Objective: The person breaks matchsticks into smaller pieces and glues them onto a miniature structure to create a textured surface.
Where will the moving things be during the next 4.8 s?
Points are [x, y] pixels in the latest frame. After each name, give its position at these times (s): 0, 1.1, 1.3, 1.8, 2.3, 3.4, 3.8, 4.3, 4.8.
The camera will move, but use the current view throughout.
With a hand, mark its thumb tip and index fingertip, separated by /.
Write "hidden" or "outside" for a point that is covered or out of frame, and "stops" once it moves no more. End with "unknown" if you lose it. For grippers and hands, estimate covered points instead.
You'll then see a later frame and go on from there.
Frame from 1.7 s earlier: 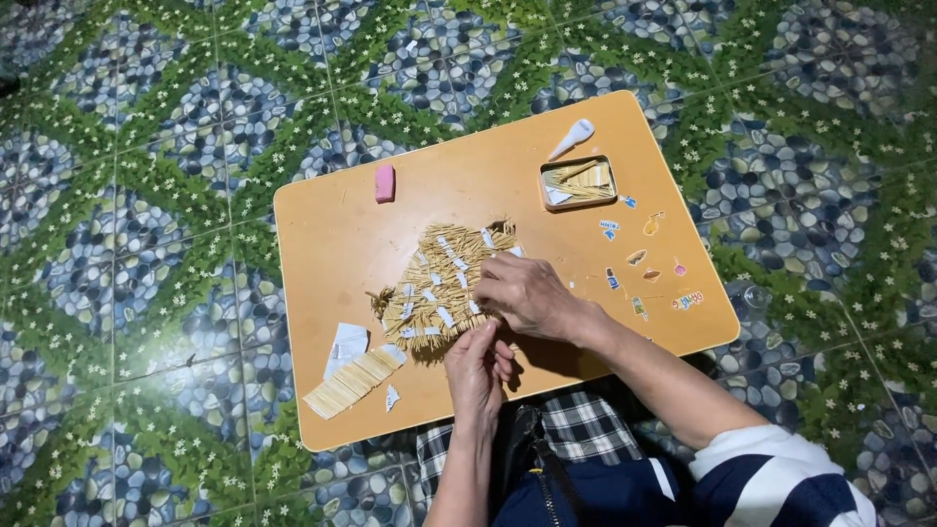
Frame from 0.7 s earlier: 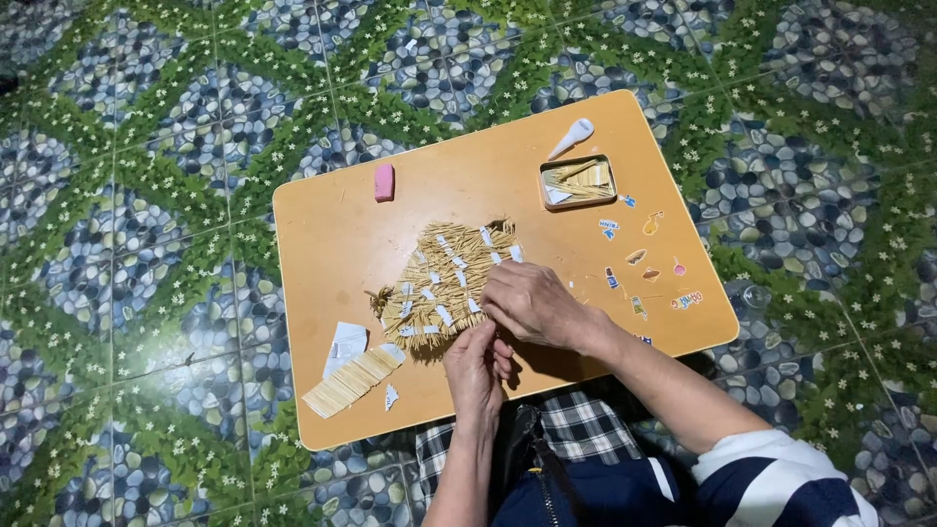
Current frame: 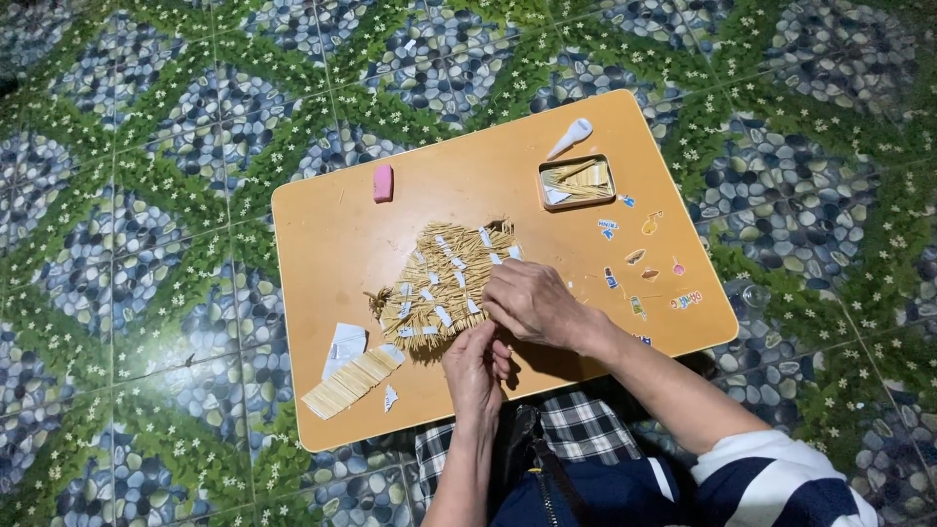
right hand: [486, 302]/[500, 303] [482, 305]/[498, 308] [480, 306]/[494, 309] [476, 302]/[494, 308] [479, 303]/[497, 309] [479, 298]/[479, 303] [474, 308]/[482, 307] stops

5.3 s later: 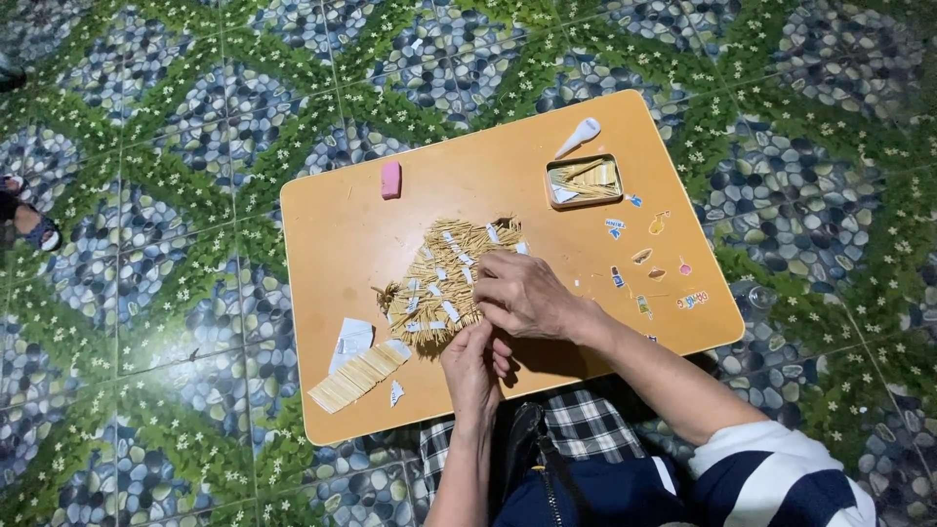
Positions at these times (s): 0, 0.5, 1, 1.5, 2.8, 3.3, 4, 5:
small matchstick piece: hidden hidden hidden hidden [512, 345] [510, 333] [502, 308] hidden
left hand: [483, 325]/[491, 327] [490, 329]/[492, 326] [486, 337]/[485, 330] [502, 343]/[499, 332] [500, 347]/[502, 344] [499, 342]/[503, 337] [493, 319]/[498, 314] [494, 319]/[497, 320]
right hand: [484, 301]/[489, 300] [522, 293]/[526, 301] [531, 328]/[539, 335] [533, 326]/[542, 335] [520, 344]/[510, 338] [519, 327]/[514, 330] [503, 291]/[505, 295] [497, 296]/[512, 299]

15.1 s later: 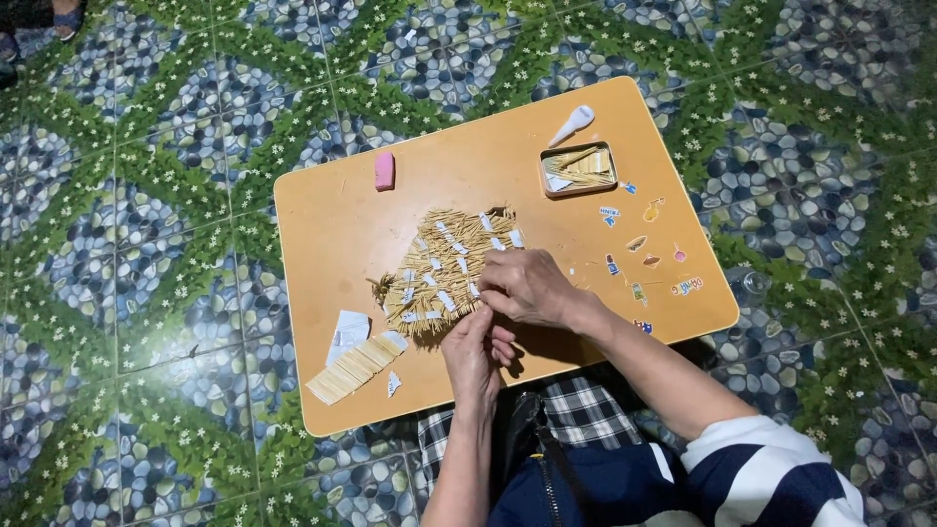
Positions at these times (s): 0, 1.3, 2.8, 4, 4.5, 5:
right hand: [486, 293]/[495, 292] [483, 297]/[490, 292] [485, 294]/[491, 295] [479, 291]/[492, 294] [486, 288]/[475, 286] [480, 291]/[480, 292]

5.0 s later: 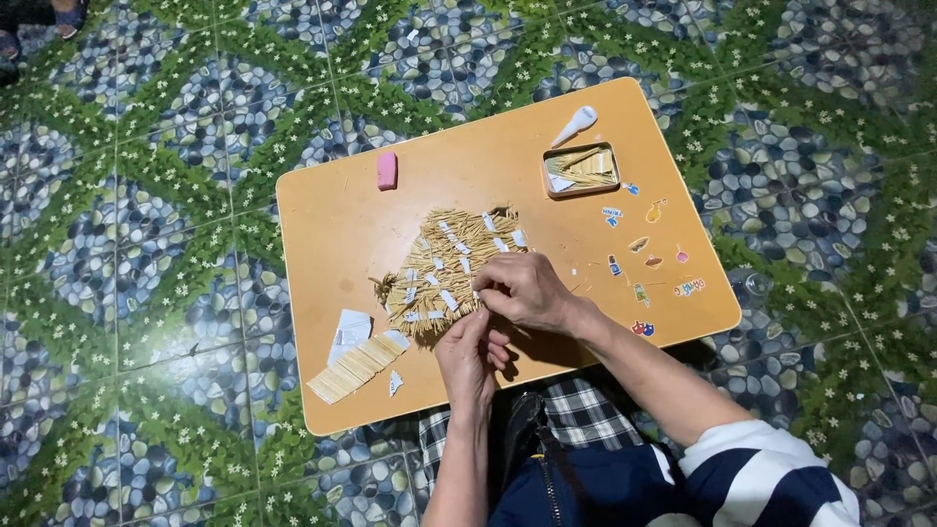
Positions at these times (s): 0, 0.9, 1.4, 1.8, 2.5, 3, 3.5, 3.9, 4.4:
right hand: [482, 291]/[482, 292] [479, 293]/[491, 294] [481, 292]/[496, 292] [481, 290]/[494, 292] [478, 298]/[486, 299] [476, 296]/[487, 303] [474, 285]/[476, 286] [487, 281]/[482, 286] [501, 276]/[490, 294]

